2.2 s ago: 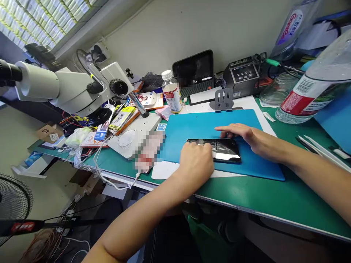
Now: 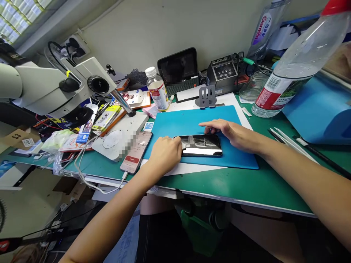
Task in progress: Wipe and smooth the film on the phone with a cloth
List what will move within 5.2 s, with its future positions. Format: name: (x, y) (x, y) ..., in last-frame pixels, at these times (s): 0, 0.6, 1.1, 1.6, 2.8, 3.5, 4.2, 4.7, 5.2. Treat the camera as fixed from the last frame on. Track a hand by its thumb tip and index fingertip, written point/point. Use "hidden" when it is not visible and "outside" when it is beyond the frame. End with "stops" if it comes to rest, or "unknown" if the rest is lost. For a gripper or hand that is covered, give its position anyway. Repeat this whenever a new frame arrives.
black-screen smartphone with silver frame: (199, 145) (199, 145) (199, 145) (199, 145) (199, 145) (199, 145) (193, 144) (194, 145) (189, 131)
white wiping cloth: (183, 145) (184, 139) (194, 145) (205, 152) (219, 142) (206, 136) (181, 128) (172, 120) (172, 120)
left hand: (177, 140)/(176, 145) (176, 140)/(175, 145) (183, 143)/(181, 148) (197, 148)/(194, 152) (209, 142)/(205, 143) (200, 137)/(198, 139) (177, 124)/(182, 124) (182, 158)/(175, 135) (200, 141)/(187, 112)
right hand: (223, 122)/(197, 126) (224, 123)/(197, 125) (224, 123)/(198, 123) (223, 124)/(197, 120) (228, 121)/(198, 121) (228, 122)/(198, 122) (197, 158)/(192, 134) (198, 156)/(191, 136) (202, 149)/(192, 119)

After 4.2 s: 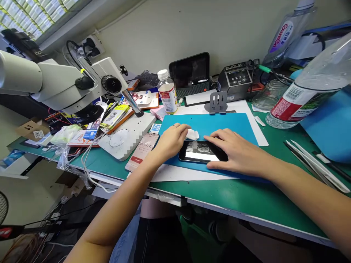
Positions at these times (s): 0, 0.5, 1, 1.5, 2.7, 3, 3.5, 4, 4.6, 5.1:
black-screen smartphone with silver frame: (202, 151) (203, 153) (202, 139) (197, 136) (202, 144) (201, 144) (203, 147) stops
left hand: (186, 129)/(191, 130) (190, 165)/(183, 140) (213, 151)/(200, 119) (207, 152)/(195, 117) (211, 172)/(200, 121) (211, 173)/(200, 122) (214, 177)/(201, 123) stops
right hand: (206, 166)/(201, 141) (207, 165)/(200, 143) (214, 158)/(204, 127) (192, 158)/(193, 124) (197, 157)/(201, 128) (198, 158)/(200, 128) (197, 162)/(202, 128) (197, 162)/(203, 128) stops

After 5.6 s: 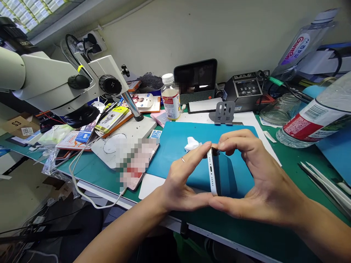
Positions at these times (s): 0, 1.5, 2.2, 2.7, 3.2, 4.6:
black-screen smartphone with silver frame: (213, 172) (208, 174) stops
white wiping cloth: (192, 144) (192, 144) (179, 152) (184, 164) (183, 171) (183, 166)
clear screen protector with black border: (218, 171) (227, 140) (228, 144) (222, 143) stops
left hand: (228, 209)/(213, 144) (186, 183)/(185, 153) (180, 152)/(182, 153) (190, 193)/(191, 167) (190, 194)/(189, 169) (183, 186)/(188, 167)
right hand: (207, 198)/(217, 152) (251, 132)/(252, 113) (239, 154)/(241, 125) (234, 158)/(235, 132) (231, 191)/(216, 153) (231, 202)/(222, 166)

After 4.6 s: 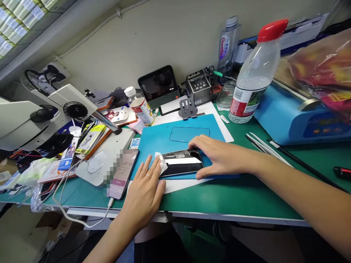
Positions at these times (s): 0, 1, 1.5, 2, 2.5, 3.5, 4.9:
black-screen smartphone with silver frame: (180, 162) (172, 163) stops
white wiping cloth: (161, 163) (158, 163) (190, 152) (158, 162) (192, 160) (158, 166) (167, 156)
left hand: (161, 180)/(163, 162) (167, 184)/(159, 163) (213, 170)/(193, 147) (167, 178)/(160, 159) (209, 181)/(191, 156) (167, 182)/(163, 163) (181, 170)/(171, 152)
right hand: (195, 179)/(189, 153) (199, 160)/(183, 141) (207, 155)/(182, 139) (209, 156)/(182, 139) (218, 147)/(185, 136) (215, 145)/(185, 136) (213, 148)/(184, 136)

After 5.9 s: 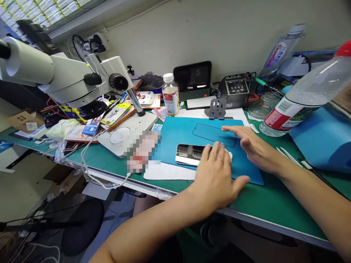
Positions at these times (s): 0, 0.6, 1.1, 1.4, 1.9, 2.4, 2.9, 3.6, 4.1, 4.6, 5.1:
white wiping cloth: (229, 156) (185, 150) (214, 156) (183, 155) (218, 150) (223, 150) (184, 148) (211, 165) (225, 154) (182, 155) (213, 165)
left hand: (249, 176)/(226, 149) (194, 165)/(187, 149) (232, 180)/(214, 152) (193, 172)/(183, 152) (237, 168)/(219, 148) (242, 160)/(222, 145) (190, 158)/(184, 145) (223, 191)/(214, 164) (236, 163)/(221, 146) (184, 169)/(183, 152) (229, 193)/(215, 163)
right hand: (243, 139)/(217, 129) (242, 142)/(216, 129) (228, 154)/(216, 134) (219, 172)/(208, 138) (219, 168)/(208, 140) (221, 163)/(209, 137) (218, 170)/(208, 137) (228, 169)/(209, 134) (250, 154)/(214, 132) (238, 160)/(210, 134) (244, 159)/(208, 135)

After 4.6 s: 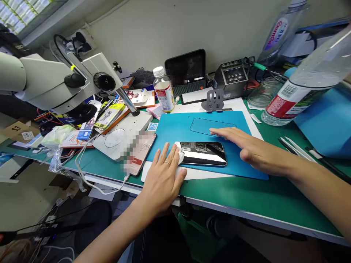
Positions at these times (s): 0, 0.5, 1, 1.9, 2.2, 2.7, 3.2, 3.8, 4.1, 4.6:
white wiping cloth: (179, 153) (213, 162) (215, 148) (180, 140) (174, 149) (179, 150) (206, 141) (215, 142) (212, 145) (216, 145)
left hand: (182, 168)/(181, 150) (231, 192)/(215, 160) (226, 158)/(213, 140) (197, 165)/(187, 144) (190, 179)/(180, 153) (201, 183)/(187, 155) (243, 174)/(217, 144) (263, 178)/(229, 145) (256, 192)/(226, 153) (263, 183)/(229, 149)
right hand: (240, 156)/(208, 129) (246, 155)/(206, 130) (252, 151)/(212, 128) (247, 152)/(210, 130) (221, 165)/(207, 132) (218, 167)/(204, 136) (214, 163)/(206, 137) (220, 160)/(206, 132) (218, 172)/(204, 135) (222, 168)/(205, 137)

